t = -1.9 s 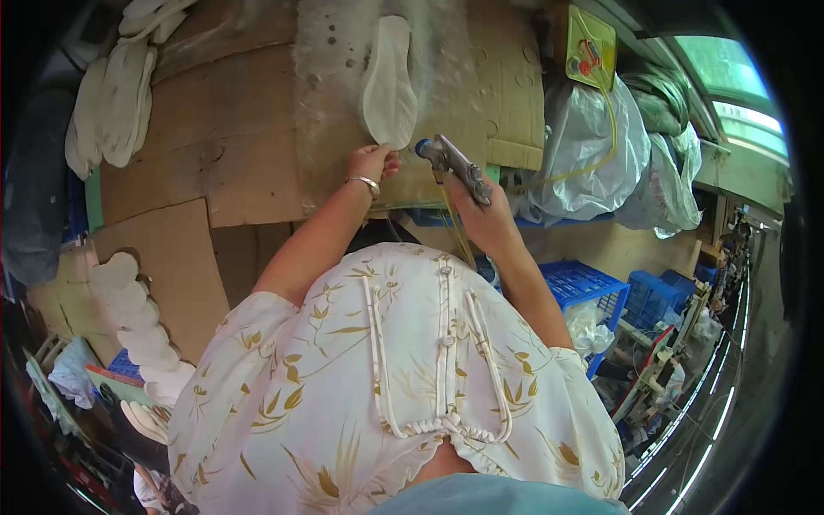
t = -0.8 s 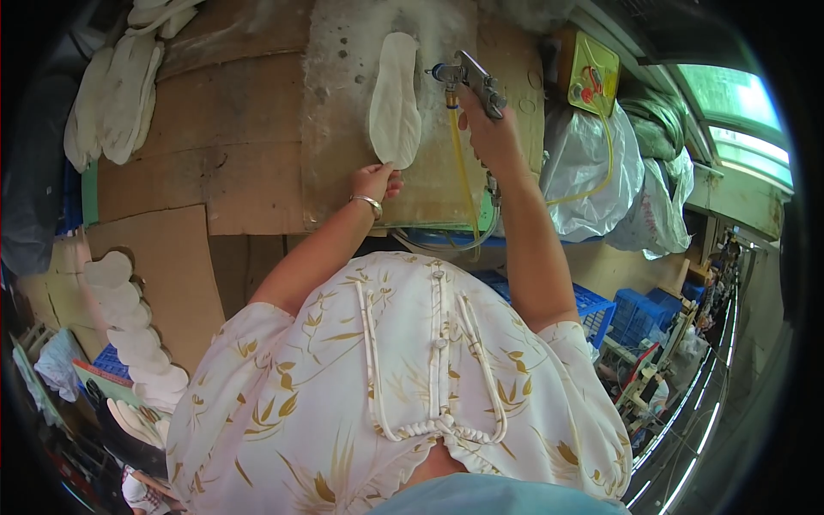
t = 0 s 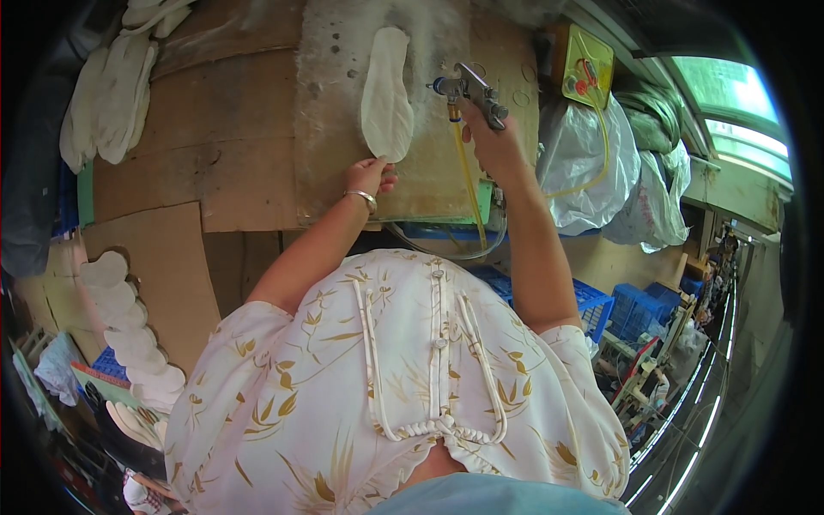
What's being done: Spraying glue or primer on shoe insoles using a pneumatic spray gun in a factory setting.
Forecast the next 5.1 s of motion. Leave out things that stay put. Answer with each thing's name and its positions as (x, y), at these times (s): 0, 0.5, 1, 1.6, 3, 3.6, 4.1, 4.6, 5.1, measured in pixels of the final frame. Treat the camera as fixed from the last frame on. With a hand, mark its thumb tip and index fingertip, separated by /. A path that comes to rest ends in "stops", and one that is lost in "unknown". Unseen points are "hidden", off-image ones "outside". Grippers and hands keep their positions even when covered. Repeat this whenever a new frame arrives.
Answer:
metal spray gun with hoses: (470, 93) (470, 144) (457, 180) (447, 166) (466, 147) (478, 165) (333, 175) (283, 170) (274, 180)
white fabric insole: (386, 97) (385, 97) (386, 97) (385, 96) (386, 97) (227, 118) (61, 203) (60, 258) (86, 263)
left hand: (385, 158)/(386, 163) (383, 157)/(384, 161) (382, 157)/(383, 161) (382, 158)/(383, 162) (381, 156)/(382, 159) (209, 130)/(214, 117) (44, 261)/(45, 254) (46, 290)/(46, 286) (100, 262)/(101, 258)
right hand: (465, 105)/(467, 128) (465, 159)/(471, 173) (454, 199)/(461, 207) (444, 186)/(452, 193) (462, 168)/(466, 176) (488, 181)/(476, 175) (342, 190)/(342, 189) (287, 185)/(294, 187) (278, 192)/(287, 191)

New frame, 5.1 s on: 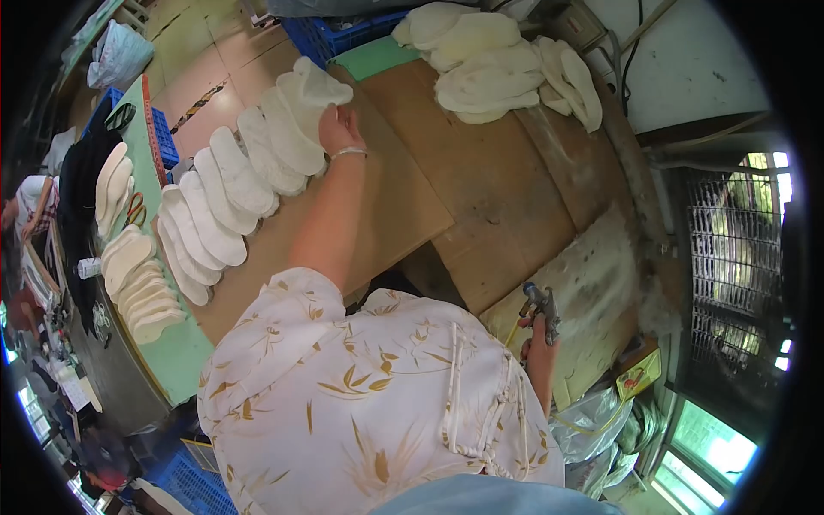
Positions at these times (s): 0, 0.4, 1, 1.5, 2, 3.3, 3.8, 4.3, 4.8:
metal spray gun with hoses: (542, 306) (542, 318) (546, 336) (557, 363) (571, 431) (578, 366) (604, 349) (627, 332) (625, 332)
white fabric insole: (322, 88) (337, 109) stops
white fabric insole: hidden hidden (487, 72) (586, 137) (592, 282) (565, 299) stops
left hand: (331, 108)/(333, 107) (364, 144)/(369, 142) (456, 89)/(442, 88) (602, 123)/(598, 119) (569, 298)/(564, 292) (528, 328)/(524, 328) stops
right hand: (542, 317)/(534, 316) (543, 332)/(535, 330) (544, 344)/(530, 349) (551, 369)/(540, 369) (566, 436)/(560, 427) (571, 373)/(566, 378) (597, 354)/(589, 360) (622, 336)/(608, 346) (617, 336)/(606, 342)

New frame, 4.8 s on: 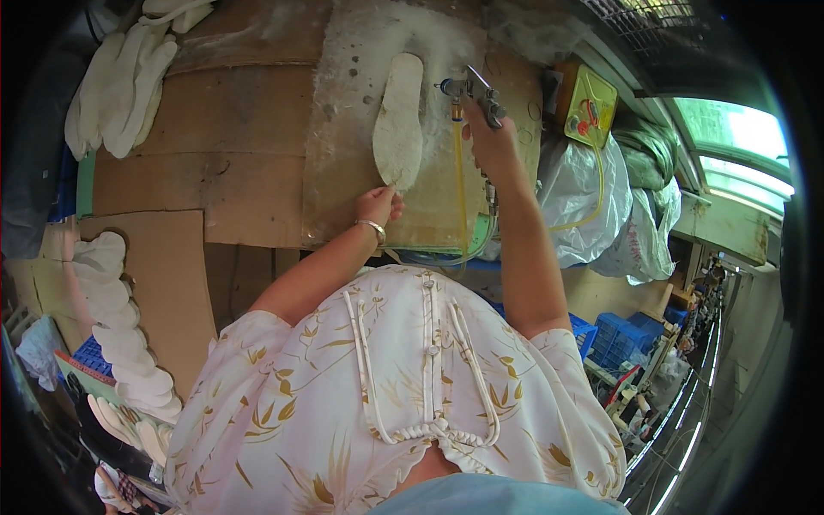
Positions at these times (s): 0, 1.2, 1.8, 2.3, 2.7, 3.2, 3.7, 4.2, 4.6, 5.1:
metal spray gun with hoses: (474, 91) (463, 208) (449, 200) (470, 162) (472, 141) (514, 154) (429, 174) (327, 168) (301, 165) (345, 161)
white fabric insole: (398, 124) (397, 121) (397, 121) (398, 123) (398, 122) (398, 121) (121, 195) (59, 239) (103, 229) (97, 237)
left hand: (392, 188)/(393, 191) (389, 182)/(391, 185) (390, 183)/(392, 185) (391, 184)/(392, 186) (393, 185)/(394, 187) (401, 167)/(400, 173) (120, 230)/(120, 235) (65, 245)/(67, 247) (129, 230)/(133, 229) (135, 162)/(137, 162)
right hand: (465, 107)/(465, 125) (460, 225)/(461, 230) (446, 219)/(451, 223) (464, 181)/(468, 194) (466, 159)/(471, 175) (514, 168)/(500, 170) (442, 186)/(434, 189) (336, 175)/(339, 184) (307, 173)/(315, 181) (349, 174)/(352, 182)

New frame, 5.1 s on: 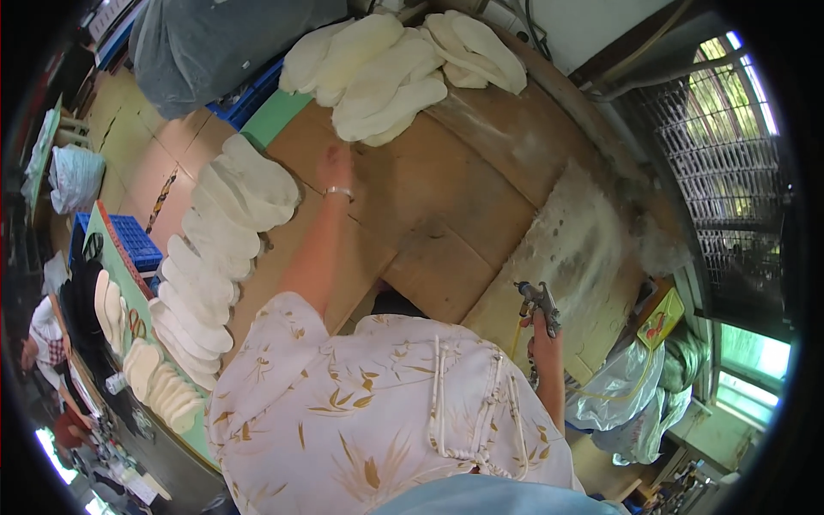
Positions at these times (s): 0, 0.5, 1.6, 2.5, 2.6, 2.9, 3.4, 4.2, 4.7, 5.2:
metal spray gun with hoses: (538, 303) (547, 329) (580, 422) (571, 374) (573, 374) (579, 376) (585, 367) (591, 363) (597, 352) (613, 324)
white fabric insole: (376, 82) (380, 44) (566, 261) (558, 269) stops
left hand: (345, 149)/(343, 150) (376, 62)/(373, 62) (542, 297)/(539, 295) (529, 312)/(525, 311) stops
right hand: (539, 314)/(532, 317) (545, 338)/(533, 344) (576, 431)/(570, 422) (565, 385)/(561, 386) (566, 385)/(562, 386) (570, 386)/(567, 386) (577, 379)/(573, 381) (583, 373)/(579, 376) (589, 361)/(584, 365) (606, 333)/(600, 340)

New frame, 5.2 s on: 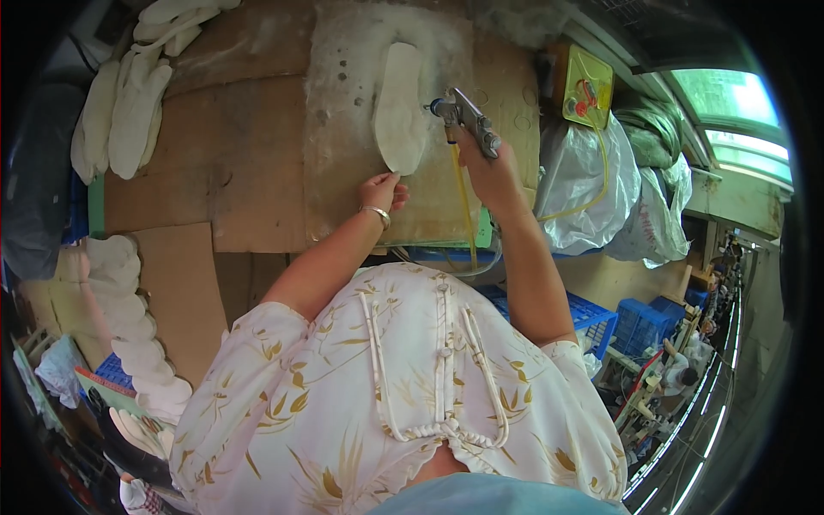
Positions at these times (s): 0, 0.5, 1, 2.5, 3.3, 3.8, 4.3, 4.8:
metal spray gun with hoses: (463, 117) (477, 76) (482, 125) (497, 176) (323, 249) (298, 270) (326, 265) (361, 229)
white fabric insole: (400, 109) (399, 109) (399, 110) (253, 130) (146, 448) (200, 466) (233, 433) (223, 430)
left hand: (397, 174)/(397, 177) (398, 175)/(397, 178) (397, 174)/(396, 177) (238, 168)/(237, 153) (150, 471)/(150, 468) (220, 466)/(216, 464) (265, 432)/(265, 426) (228, 341)/(229, 338)
right hand: (459, 134)/(465, 148) (471, 92)/(471, 108) (477, 140)/(480, 161) (511, 189)/(494, 188) (340, 263)/(342, 256) (309, 278)/(317, 273) (338, 271)/(342, 268) (364, 241)/(372, 253)

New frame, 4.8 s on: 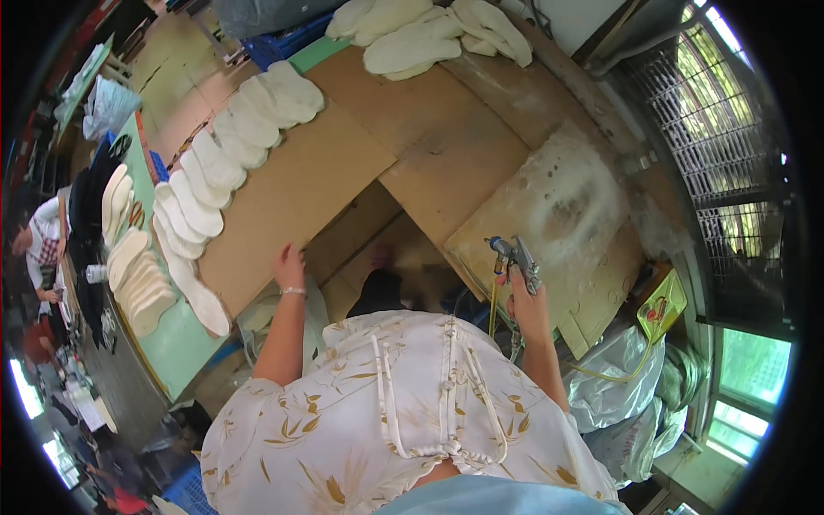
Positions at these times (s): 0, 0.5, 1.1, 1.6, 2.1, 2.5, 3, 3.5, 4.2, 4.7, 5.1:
metal spray gun with hoses: (516, 259) (548, 263) (548, 267) (563, 318) (583, 385) (578, 337) (550, 316) (562, 292) (597, 255) (611, 236) (611, 249)
white fabric insole: (411, 54) (411, 54) (412, 52) (560, 107) (566, 230) (554, 236) stops
left hand: (290, 248)/(290, 248) (364, 77)/(355, 74) (374, 69)/(368, 72) (557, 70)/(555, 71) (523, 244)/(518, 242) (511, 265)/(506, 266) (509, 268)/(505, 271) stops
right hand: (514, 266)/(504, 281) (546, 269)/(539, 270) (547, 275)/(539, 275) (557, 325)/(546, 321) (578, 393)/(571, 383) (574, 350)/(563, 348) (542, 322)/(538, 329) (554, 299)/(549, 308) (590, 260)/(581, 272) (605, 240)/(595, 252) (604, 252)/(593, 264)

